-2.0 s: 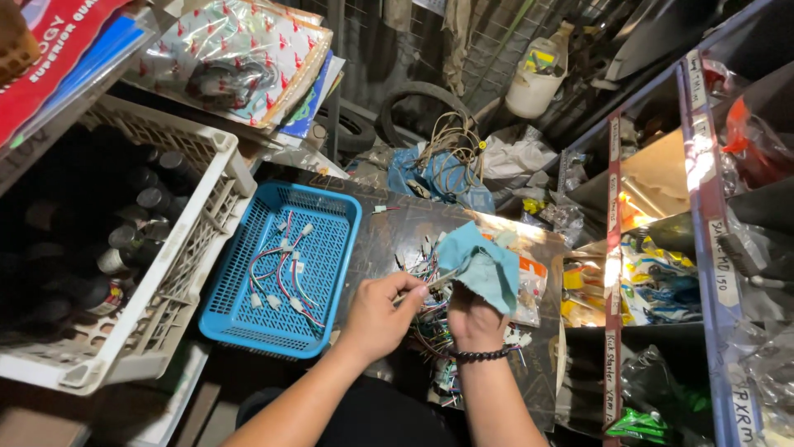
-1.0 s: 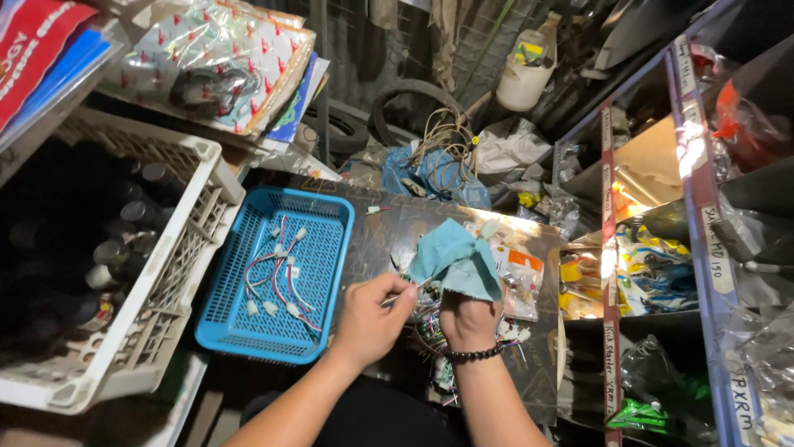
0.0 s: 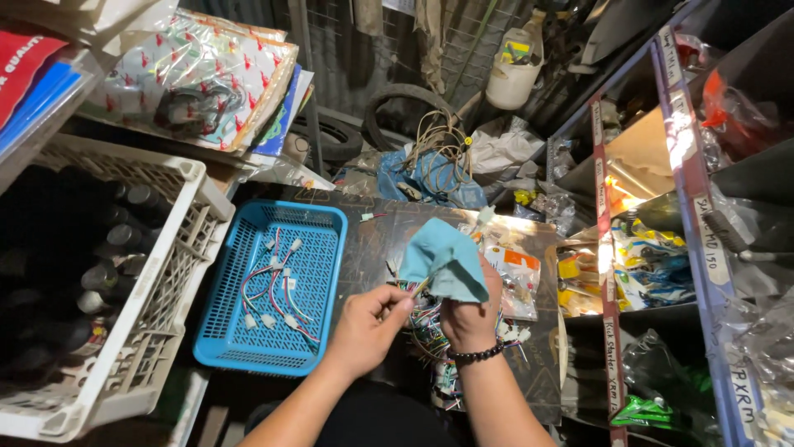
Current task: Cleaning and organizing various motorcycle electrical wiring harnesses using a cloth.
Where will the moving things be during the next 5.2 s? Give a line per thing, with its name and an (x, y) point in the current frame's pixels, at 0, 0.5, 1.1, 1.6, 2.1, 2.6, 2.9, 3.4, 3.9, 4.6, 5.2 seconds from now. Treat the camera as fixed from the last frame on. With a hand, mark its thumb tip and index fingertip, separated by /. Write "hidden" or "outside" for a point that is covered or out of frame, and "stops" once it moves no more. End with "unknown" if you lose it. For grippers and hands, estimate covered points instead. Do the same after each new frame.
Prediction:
light blue cloth: (444, 260) (453, 265) (441, 270) (434, 268) (399, 284) (415, 266) (433, 256) (376, 283) (321, 287) (379, 288) (485, 336)
wiring harness with white connector: (426, 283) (430, 287) (421, 290) (417, 290) (393, 296) (409, 293) (416, 289) (373, 297) (320, 270) (265, 303) (265, 303)
left hand: (407, 305)/(413, 305) (413, 309)/(417, 310) (402, 309)/(405, 313) (396, 311)/(399, 313) (378, 311)/(384, 307) (386, 317)/(386, 323) (385, 325)/(388, 327) (363, 312)/(362, 314) (306, 316)/(292, 303) (363, 309)/(356, 294) (471, 345)/(471, 330)
right hand: (458, 255)/(455, 260) (455, 262)/(450, 263) (436, 271)/(430, 270) (419, 274)/(412, 272) (402, 293)/(394, 286) (407, 271)/(402, 268) (414, 266)/(407, 261) (377, 297)/(367, 288) (326, 295)/(319, 289) (382, 300)/(378, 290) (483, 350)/(483, 335)

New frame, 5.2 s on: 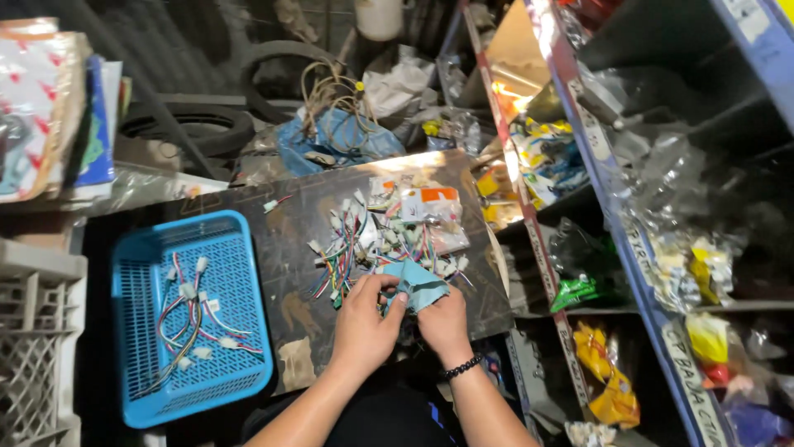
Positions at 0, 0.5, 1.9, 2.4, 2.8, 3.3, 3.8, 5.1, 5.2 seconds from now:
light blue cloth: (416, 283) (438, 284) (441, 254) (430, 242) (399, 244) (391, 235) (401, 228) (320, 234) (310, 237)
multicolored wiring harness: hidden hidden (420, 257) (410, 248) (370, 254) (365, 242) (372, 237) (311, 259) (305, 260)
left hand: (400, 299)/(396, 285) (417, 290)/(417, 282) (418, 255)/(412, 260) (408, 242)/(404, 245) (364, 243)/(361, 243) (359, 235)/(356, 234) (367, 229)/(363, 227) (307, 245)/(312, 242) (304, 253)/(312, 249)
right hand: (417, 297)/(415, 282) (432, 292)/(433, 282) (446, 251)/(438, 255) (421, 242)/(416, 238) (394, 242)/(388, 233) (392, 230)/(386, 225) (407, 227)/(400, 224) (323, 250)/(314, 241) (316, 251)/(306, 241)

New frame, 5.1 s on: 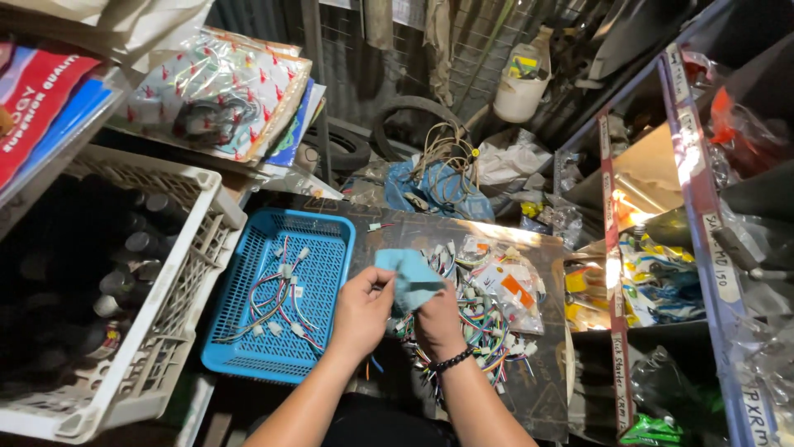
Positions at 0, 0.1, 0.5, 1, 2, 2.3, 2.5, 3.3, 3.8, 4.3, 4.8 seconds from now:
light blue cloth: (409, 277) (402, 276) (406, 273) (414, 278) (429, 283) (429, 280) (433, 277) (428, 275) (437, 275) (436, 276) (429, 274)
multicolored wiring harness: (393, 296) (388, 295) (393, 296) (397, 299) (412, 298) stops
left hand: (395, 283)/(399, 281) (390, 288)/(397, 287) (393, 291)/(400, 292) (396, 295)/(404, 296) (409, 295)/(414, 314) (408, 300)/(418, 314) (406, 302)/(413, 305) (407, 299)/(410, 310) (407, 302)/(409, 316) (410, 305)/(411, 312) (409, 296)/(407, 306)
right hand: (406, 292)/(401, 281) (402, 291)/(396, 278) (397, 289)/(397, 295) (409, 296)/(411, 284) (416, 294)/(412, 278) (421, 292)/(418, 278) (429, 289)/(424, 278) (434, 284)/(428, 273) (439, 283)/(432, 278) (436, 285)/(429, 273) (433, 286)/(421, 277)

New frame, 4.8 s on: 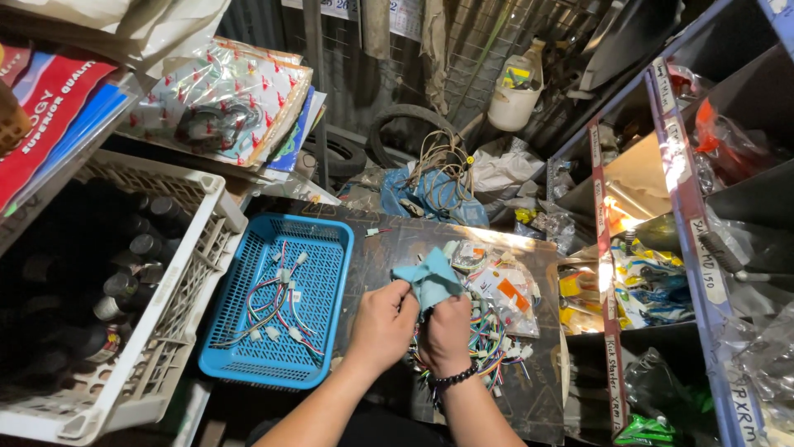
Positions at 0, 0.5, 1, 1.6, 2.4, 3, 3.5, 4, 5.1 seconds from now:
light blue cloth: (428, 277) (428, 278) (435, 274) (437, 277) (433, 274) (433, 275) (443, 278) stops
left hand: (409, 298)/(407, 308) (409, 300)/(409, 307) (413, 300)/(414, 305) (415, 303)/(416, 306) (411, 299)/(413, 303) (410, 301)/(412, 305) (423, 300)/(424, 307) (426, 299)/(430, 300) (425, 299)/(434, 306)
right hand: (432, 288)/(420, 279) (430, 286)/(421, 278) (438, 285)/(431, 276) (437, 284)/(429, 276) (433, 283)/(426, 272) (433, 287)/(425, 274) (448, 287)/(440, 278) (450, 289)/(441, 285) (438, 279)/(427, 273)

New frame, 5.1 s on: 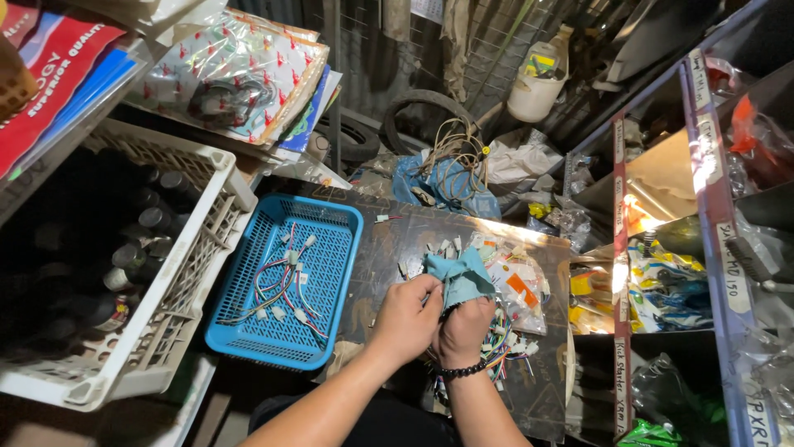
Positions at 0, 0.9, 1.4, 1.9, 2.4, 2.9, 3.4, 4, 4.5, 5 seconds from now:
light blue cloth: (459, 274) (464, 278) (474, 276) (486, 277) (468, 277) (456, 283) (470, 282) (461, 277) (473, 277) (479, 275)
multicolored wiring harness: (443, 302) (446, 305) (453, 303) (463, 305) (449, 306) (441, 309) (449, 310) (447, 304) (454, 305) (457, 303)
left hand: (437, 291)/(445, 299) (440, 293)/(449, 300) (447, 298)/(454, 306) (454, 300)/(461, 307) (445, 300)/(447, 309) (439, 302)/(444, 310) (441, 303)/(447, 313) (443, 298)/(449, 307) (449, 300)/(455, 306) (451, 298)/(458, 303)
right hand: (451, 272)/(441, 265) (455, 275)/(443, 274) (450, 285)/(457, 291) (456, 292)/(469, 297) (467, 290)/(458, 280) (464, 301)/(456, 294) (475, 284)/(474, 284) (456, 295)/(454, 292) (462, 294)/(462, 294) (482, 288)/(468, 295)

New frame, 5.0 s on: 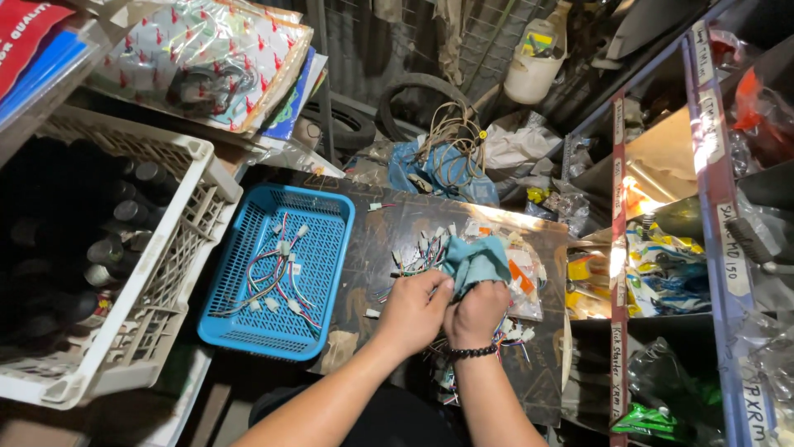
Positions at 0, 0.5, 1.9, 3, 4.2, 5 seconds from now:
light blue cloth: (475, 262) (479, 267) (502, 290) (540, 295) (505, 291) (531, 290)
multicolored wiring harness: (453, 292) (454, 295) (481, 305) (505, 318) (486, 312) (493, 315)
left hand: (445, 287)/(453, 292) (448, 285)/(457, 291) (479, 303)/(481, 305) (497, 314)/(497, 315) (481, 306)/(485, 320) (475, 312)/(480, 321)
right hand: (479, 276)/(464, 283) (472, 279)/(465, 283) (502, 300)/(496, 290) (537, 313)/(531, 305) (515, 290)/(505, 294) (534, 302)/(528, 290)

